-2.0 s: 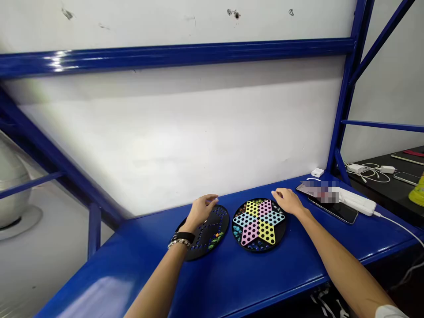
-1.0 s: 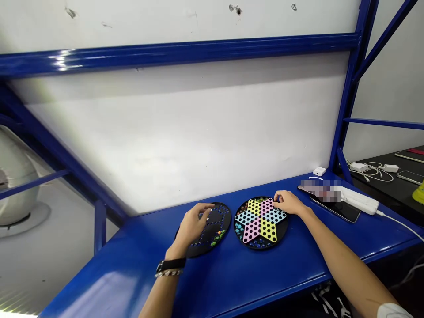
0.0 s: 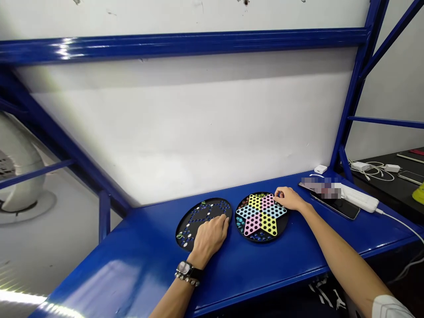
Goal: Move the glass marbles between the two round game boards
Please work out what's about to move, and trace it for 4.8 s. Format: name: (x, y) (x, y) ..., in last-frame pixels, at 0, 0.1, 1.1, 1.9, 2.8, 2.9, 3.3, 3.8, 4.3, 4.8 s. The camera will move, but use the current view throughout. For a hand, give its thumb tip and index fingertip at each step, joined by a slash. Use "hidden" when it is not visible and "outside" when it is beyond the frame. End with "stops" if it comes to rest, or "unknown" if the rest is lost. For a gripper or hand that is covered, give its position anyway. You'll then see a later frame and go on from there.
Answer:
green glass marble: hidden hidden hidden (302, 238) (286, 222) hidden hidden hidden hidden hidden
left hand: (227, 219)/(224, 226) (227, 219)/(224, 227) (274, 204)/(271, 220) (290, 211)/(288, 210) (273, 221)/(273, 224) (239, 217)/(242, 214) (185, 226)/(187, 226) (205, 199)/(204, 200) (282, 220)/(284, 217) (227, 225)/(230, 219)
right hand: (275, 198)/(277, 200) (275, 198)/(276, 199) (275, 197)/(276, 199) (280, 182)/(283, 190) (287, 222)/(284, 223) (286, 225)/(282, 224) (284, 228)/(280, 225) (287, 222)/(283, 220) (290, 218)/(286, 219) (286, 225)/(283, 224)

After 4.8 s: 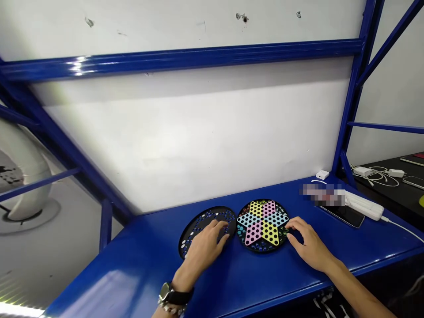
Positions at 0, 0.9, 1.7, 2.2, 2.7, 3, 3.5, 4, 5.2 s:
round game board lid with black underside: (207, 234) (207, 234) (195, 261) (260, 236) (262, 224) (262, 225) (262, 225) (262, 224) (183, 223)
left hand: (229, 234)/(232, 228) (273, 234)/(275, 236) (198, 294)/(189, 303) (228, 214)/(230, 227) (238, 215)/(239, 214) (245, 214)/(245, 205) (253, 224)/(249, 207) (242, 218)/(238, 221) (185, 236)/(171, 241)
right hand: (289, 234)/(286, 233) (290, 231)/(287, 231) (291, 230)/(287, 228) (284, 229)/(282, 213) (288, 215)/(287, 209) (271, 209)/(270, 199) (271, 216)/(268, 204) (278, 205)/(282, 211) (289, 187)/(285, 201)

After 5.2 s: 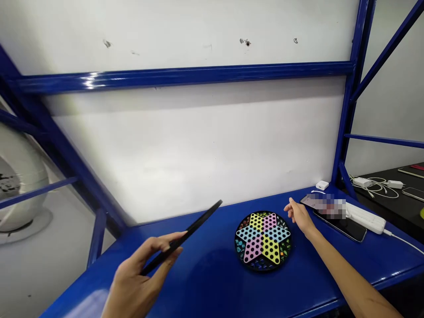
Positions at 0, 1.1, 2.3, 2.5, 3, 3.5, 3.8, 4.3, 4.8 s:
round game board lid with black underside: (184, 237) (204, 256) stops
bunch of teal glass marbles: (240, 246) hidden hidden hidden (228, 238) (229, 240) (230, 242) (229, 244) (227, 246)
left hand: (183, 251)/(167, 257) (235, 243)/(241, 241) (242, 245)/(240, 245) (232, 236)/(232, 235) (232, 242)/(233, 235) (227, 225)/(228, 229) (228, 229)/(230, 233) (242, 246)/(243, 243) (225, 242)/(221, 246)
right hand: (290, 197)/(285, 212) (278, 213)/(286, 222) (259, 245)/(257, 250) (258, 245)/(258, 251) (258, 245)/(259, 251) (235, 244)/(230, 244) (242, 229)/(235, 232) (250, 226)/(247, 230) (251, 223)/(250, 228)

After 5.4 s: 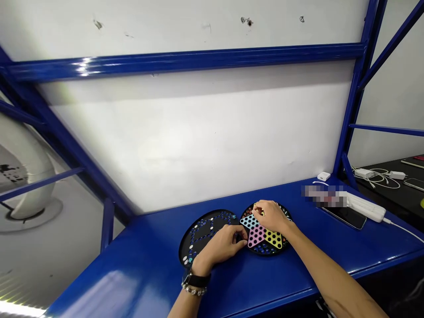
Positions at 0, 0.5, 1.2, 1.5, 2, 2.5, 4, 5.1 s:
left hand: (246, 242)/(247, 243) (242, 235)/(247, 236) (246, 236)/(246, 242) (247, 245)/(247, 246) (228, 222)/(227, 230) (222, 228)/(224, 232) (246, 207)/(250, 207) (236, 211)/(234, 211)
right hand: (254, 210)/(257, 217) (255, 209)/(257, 217) (254, 209)/(258, 217) (254, 210)/(257, 217) (256, 209)/(258, 217) (259, 203)/(261, 210) (266, 196)/(265, 201) (264, 197)/(267, 204)

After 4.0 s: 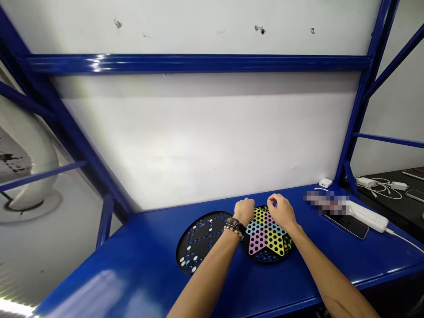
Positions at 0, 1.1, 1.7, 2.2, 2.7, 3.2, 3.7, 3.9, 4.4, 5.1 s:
left hand: (248, 210)/(251, 209) (238, 213)/(235, 213) (245, 217)/(247, 215) (251, 218)/(247, 219) (251, 214)/(245, 221) (253, 212)/(251, 213) (253, 216)/(251, 223) (254, 215)/(250, 225) (233, 211)/(232, 215) (241, 224)/(247, 226)
right hand: (269, 200)/(268, 205) (267, 200)/(270, 208) (266, 201)/(269, 209) (263, 204)/(265, 210) (262, 207)/(264, 212) (262, 208)/(264, 214) stops

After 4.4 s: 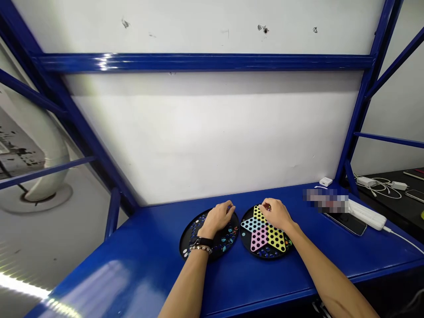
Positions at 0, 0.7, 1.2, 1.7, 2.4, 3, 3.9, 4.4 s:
left hand: (234, 207)/(233, 211) (241, 219)/(247, 221) (242, 220)/(247, 224) unknown
right hand: (261, 205)/(265, 212) (261, 205)/(265, 213) (260, 209)/(263, 215) (261, 209)/(263, 215) (275, 202)/(270, 203) (265, 207)/(265, 213) (269, 203)/(266, 207) (256, 228)/(259, 229)

